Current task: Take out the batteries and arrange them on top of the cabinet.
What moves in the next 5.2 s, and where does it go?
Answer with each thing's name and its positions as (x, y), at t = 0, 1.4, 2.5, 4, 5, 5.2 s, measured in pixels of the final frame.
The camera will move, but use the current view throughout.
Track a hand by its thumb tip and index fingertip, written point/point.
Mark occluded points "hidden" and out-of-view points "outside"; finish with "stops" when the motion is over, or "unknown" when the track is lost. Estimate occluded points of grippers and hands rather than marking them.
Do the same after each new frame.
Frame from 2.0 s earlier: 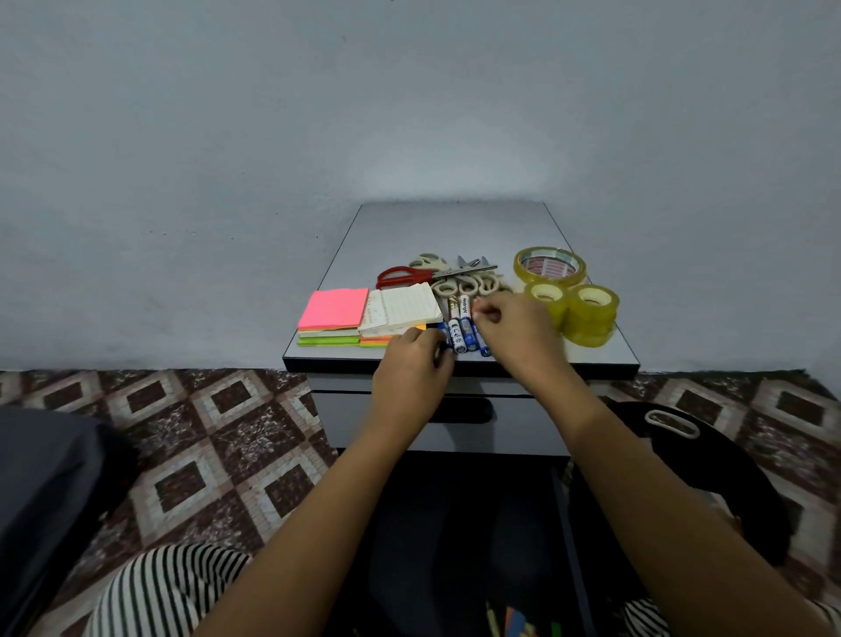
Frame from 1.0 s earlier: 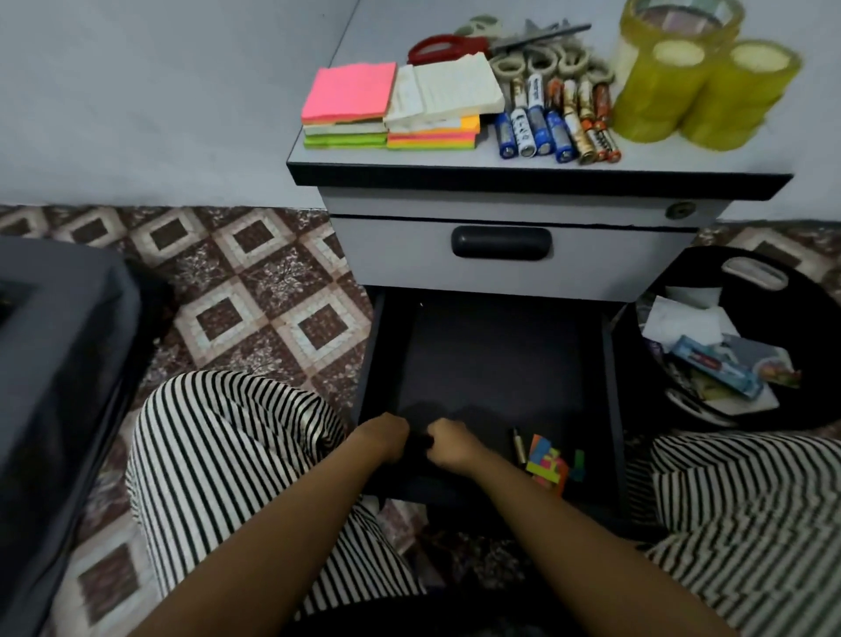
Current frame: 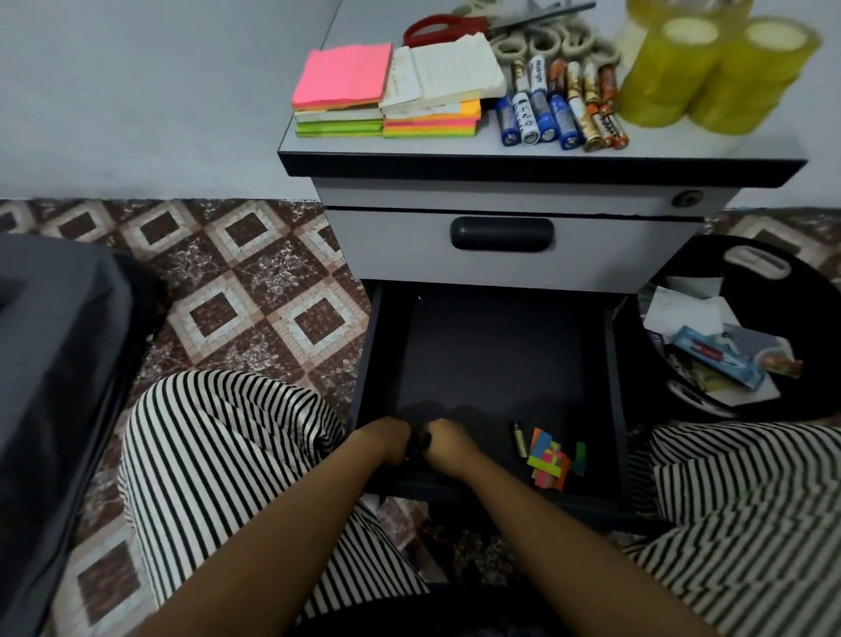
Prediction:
yellow and black battery: (519, 441) (519, 441) (519, 441) (525, 356) (534, 139) (536, 86)
left hand: (402, 445)/(400, 442) (571, 64)/(557, 74) (529, 311)/(534, 304) (524, 344)/(524, 341) (545, 54)/(521, 92) (535, 57)/(520, 85)
right hand: (424, 445)/(428, 459) (622, 136)/(618, 126) (573, 287)/(573, 265) (526, 366)/(531, 365) (562, 82)/(549, 92) (553, 82)/(553, 91)

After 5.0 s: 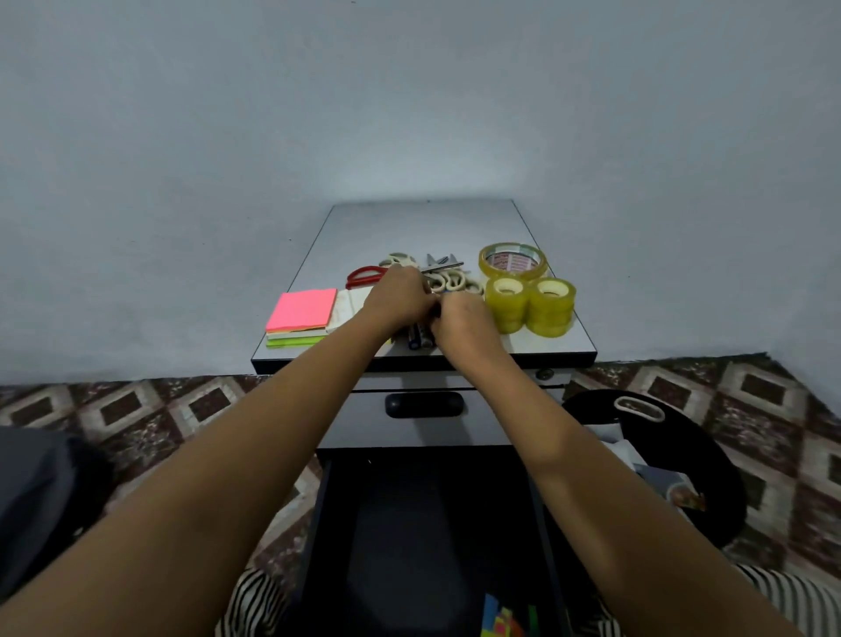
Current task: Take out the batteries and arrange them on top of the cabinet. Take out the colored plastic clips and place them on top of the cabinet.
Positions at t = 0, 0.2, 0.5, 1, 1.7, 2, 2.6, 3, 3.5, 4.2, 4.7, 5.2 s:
yellow and black battery: (441, 338) (437, 304) (438, 306) stops
bunch of colored plastic clips: (502, 619) (502, 619) (502, 619) (502, 619) (502, 619) (502, 619) (468, 598) (471, 591) (467, 584) (460, 586) (458, 585) (453, 578)
left hand: (432, 294)/(420, 314) (426, 296)/(421, 310) (421, 290)/(428, 293) (468, 419)/(473, 415) outside/(462, 633) outside (455, 614)/(450, 591) (478, 632)/(442, 578) (466, 619)/(448, 568) (447, 610)/(448, 585) (444, 610)/(449, 586) (451, 609)/(448, 602)
right hand: (444, 310)/(439, 314) (438, 311)/(441, 314) (438, 310)/(449, 307) (474, 465)/(477, 452) (506, 603)/(500, 576) (510, 607)/(509, 601) (491, 612)/(492, 606) (493, 590)/(489, 588) (469, 616)/(458, 557) (467, 606)/(467, 593) (464, 607)/(461, 593) (460, 602)/(457, 605)

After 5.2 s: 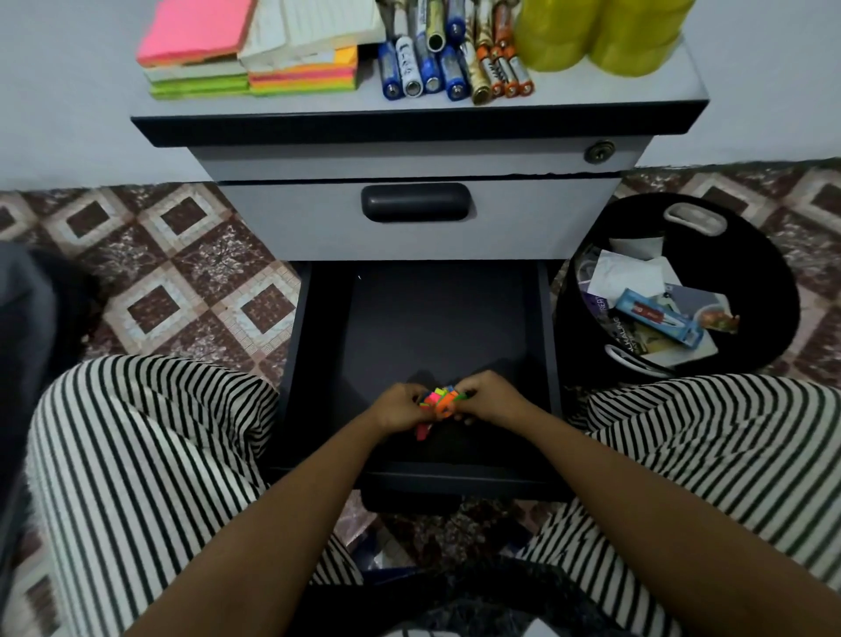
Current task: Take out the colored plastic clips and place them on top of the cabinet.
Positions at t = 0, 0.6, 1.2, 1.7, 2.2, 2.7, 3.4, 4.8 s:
bunch of colored plastic clips: (442, 403) (435, 373) (402, 145) outside outside outside outside outside
left hand: (443, 415)/(440, 409) (442, 386)/(447, 380) (404, 147)/(430, 152) outside outside outside outside outside
right hand: (452, 409)/(450, 411) (434, 360)/(439, 357) (446, 105)/(444, 117) outside outside outside outside outside

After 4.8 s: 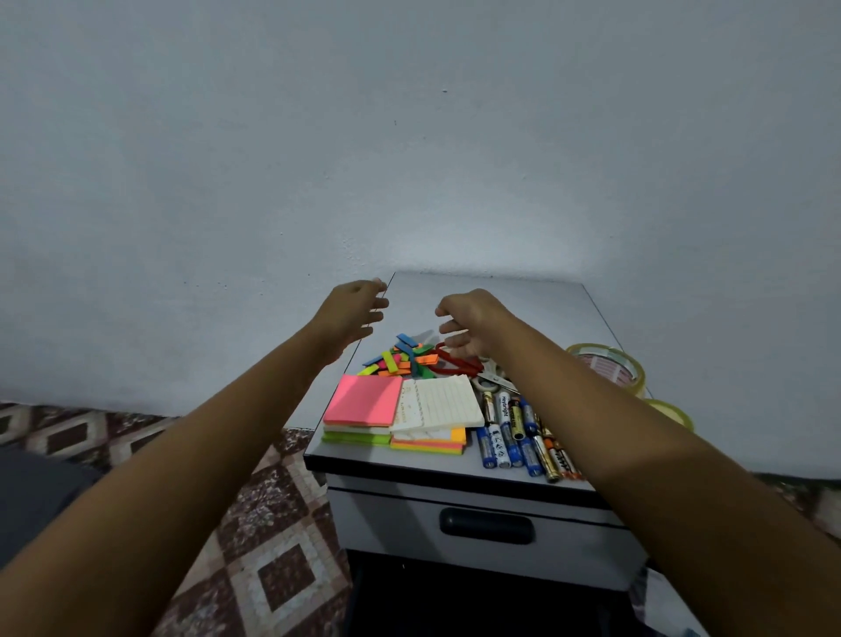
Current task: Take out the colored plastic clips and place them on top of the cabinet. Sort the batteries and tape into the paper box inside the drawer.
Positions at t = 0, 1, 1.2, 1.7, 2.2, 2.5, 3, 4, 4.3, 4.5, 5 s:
gray drawer with black interior: (480, 604) (480, 604) (480, 604) outside outside outside outside (479, 609) (489, 628) stops
left hand: (379, 280)/(388, 286) outside outside outside outside outside outside outside/(445, 585) (462, 580)/(467, 569) (449, 539)/(470, 541) (449, 532)/(470, 528)
right hand: (441, 314)/(442, 318) outside outside outside outside outside outside outside/(505, 593) (499, 591)/(503, 575) (521, 551)/(502, 539) (521, 541)/(502, 533)

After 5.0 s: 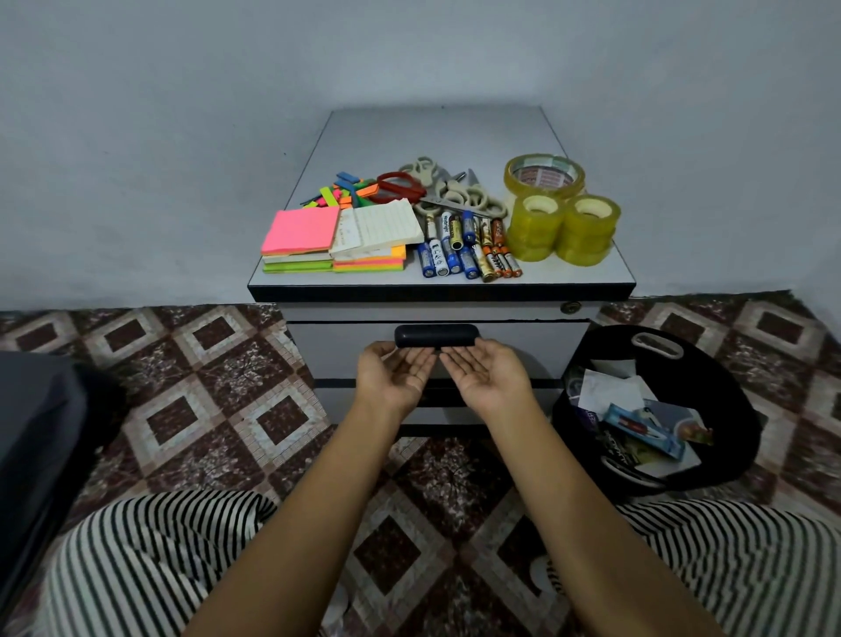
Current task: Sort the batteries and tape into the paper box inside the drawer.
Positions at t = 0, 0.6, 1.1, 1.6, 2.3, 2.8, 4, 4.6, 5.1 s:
gray drawer with cardboard compartments: (436, 349) (436, 349) (440, 355) (439, 356) (439, 365) (441, 363) (430, 441) (433, 471) (437, 463)
left hand: (403, 344)/(422, 340) (396, 346)/(395, 348) (417, 370)/(409, 333) (416, 364)/(411, 338) (403, 347)/(418, 357) (426, 356)/(414, 342) (418, 462)/(407, 510) (415, 514)/(407, 563) (419, 507)/(408, 560)
right hand: (466, 342)/(452, 342) (480, 354)/(477, 349) (465, 366)/(474, 331) (459, 359)/(468, 331) (467, 350)/(451, 358) (459, 367)/(465, 341) (447, 488)/(476, 526) (445, 528)/(463, 564) (447, 530)/(457, 567)

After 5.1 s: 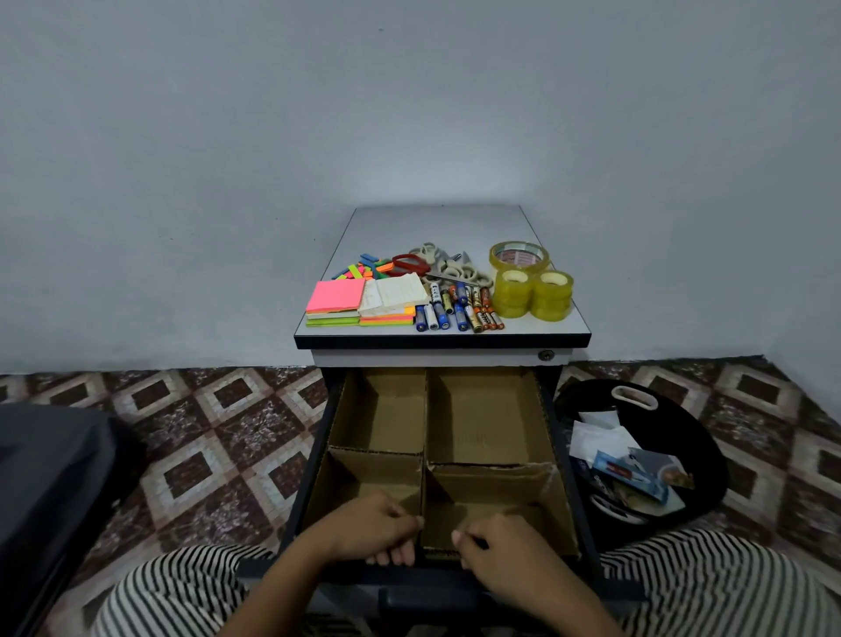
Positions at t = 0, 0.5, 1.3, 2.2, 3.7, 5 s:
blue battery: (461, 317) (461, 317) (461, 317) (451, 314) (417, 535) (418, 535)
gold and white battery: (473, 319) (473, 319) (473, 319) (474, 316) (439, 485) (407, 533)
left hand: (426, 511)/(417, 551) (431, 510)/(418, 549) (455, 333)/(455, 307) (449, 320)/(447, 312) (404, 523)/(411, 515) (396, 527)/(392, 526)
right hand: (449, 526)/(458, 561) (439, 526)/(443, 548) (472, 327)/(472, 298) (469, 315)/(473, 306) (452, 461)/(449, 458) (459, 464)/(447, 466)

